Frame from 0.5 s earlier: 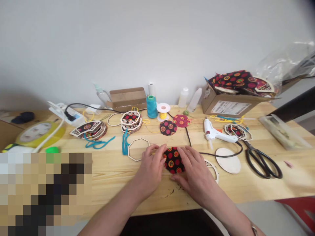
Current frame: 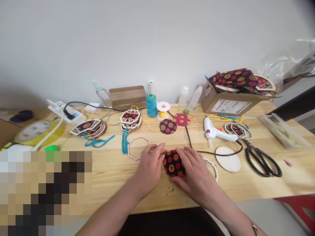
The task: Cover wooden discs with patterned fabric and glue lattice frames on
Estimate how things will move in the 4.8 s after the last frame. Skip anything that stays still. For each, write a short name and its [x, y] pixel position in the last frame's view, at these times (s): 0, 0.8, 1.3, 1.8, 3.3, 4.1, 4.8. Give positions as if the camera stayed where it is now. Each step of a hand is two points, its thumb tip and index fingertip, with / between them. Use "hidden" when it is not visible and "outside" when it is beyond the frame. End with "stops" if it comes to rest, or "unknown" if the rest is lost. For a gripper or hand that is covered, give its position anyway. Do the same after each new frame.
scalloped wooden disc with fabric on one side: [174, 163] [172, 169] [171, 185] [170, 189] [184, 170] [177, 157] [173, 157]
right hand: [174, 175]/[175, 150] [171, 210]/[172, 163] [172, 220]/[168, 172] [177, 217]/[170, 187] [194, 168]/[184, 170] [190, 154]/[188, 146] [193, 154]/[187, 156]

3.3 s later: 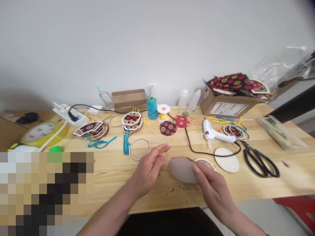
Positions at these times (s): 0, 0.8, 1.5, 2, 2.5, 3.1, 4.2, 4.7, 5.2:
round wooden lattice frame: [204, 166] [204, 166] [204, 166] [204, 166] [204, 166] [204, 166] [204, 166] [203, 172] [204, 176]
scalloped wooden disc with fabric on one side: [184, 170] [177, 158] [173, 158] stops
black patterned fabric piece: hidden hidden hidden hidden [240, 55] [167, 153] [163, 146] [163, 145] [162, 144]
black patterned fabric scrap: hidden hidden hidden hidden hidden [183, 159] [238, 62] [217, 81] [217, 81]
right hand: [192, 168]/[184, 169] [189, 154]/[187, 147] [192, 155]/[187, 157] [241, 75]/[241, 70] [248, 57]/[242, 63] [175, 150]/[175, 146] [246, 67]/[243, 62] [207, 165]/[201, 168] [214, 167]/[198, 164]

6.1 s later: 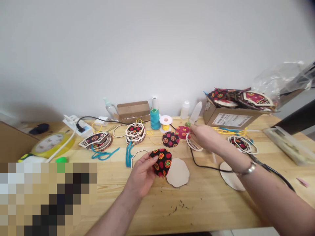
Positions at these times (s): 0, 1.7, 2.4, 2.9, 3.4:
black patterned fabric piece: [160, 162] [160, 158] [159, 157] [156, 155] [156, 155]
black scissors: [273, 174] hidden hidden [193, 185] [176, 180]

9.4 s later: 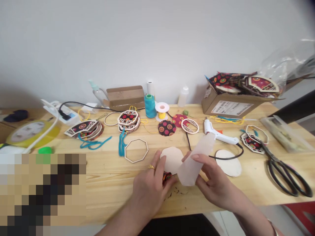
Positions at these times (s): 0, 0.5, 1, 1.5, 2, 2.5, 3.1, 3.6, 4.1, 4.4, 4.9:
black patterned fabric piece: [166, 177] [166, 172] [163, 177] [171, 193] [170, 192] stops
translucent glue bottle with nozzle: [196, 161] [202, 173] [212, 173] [191, 145] [179, 146] [179, 145] [189, 141] [176, 144] [188, 140] [176, 143] [190, 141]
left hand: [172, 173]/[164, 157] [168, 172]/[161, 147] [167, 177]/[164, 151] [165, 186]/[173, 178] stops
right hand: [197, 175]/[192, 158] [193, 174]/[191, 160] [190, 172]/[193, 149] [182, 152]/[184, 147] [173, 150]/[177, 148] [174, 150]/[178, 149] [184, 146]/[188, 147] [172, 150]/[177, 149] [183, 146]/[187, 147] [172, 149]/[177, 149] [184, 146]/[189, 147]

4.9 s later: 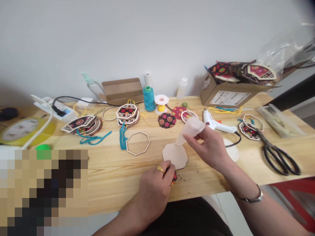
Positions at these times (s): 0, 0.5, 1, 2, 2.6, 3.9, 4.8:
black patterned fabric piece: [174, 178] [174, 177] [173, 178] [168, 182] [168, 182] [166, 180] [166, 179]
translucent glue bottle with nozzle: [190, 130] [200, 138] [205, 152] [177, 144] [180, 141] [188, 155] [202, 159]
left hand: [168, 172]/[174, 166] [168, 173]/[174, 167] [168, 172]/[174, 166] [161, 178]/[169, 171] [161, 178]/[170, 172] [158, 177]/[167, 168] [158, 176]/[167, 167]
right hand: [185, 136]/[190, 136] [194, 143]/[198, 145] [198, 159]/[204, 161] [172, 152]/[176, 151] [173, 149]/[177, 148] [182, 164]/[188, 164] [194, 167]/[199, 166]

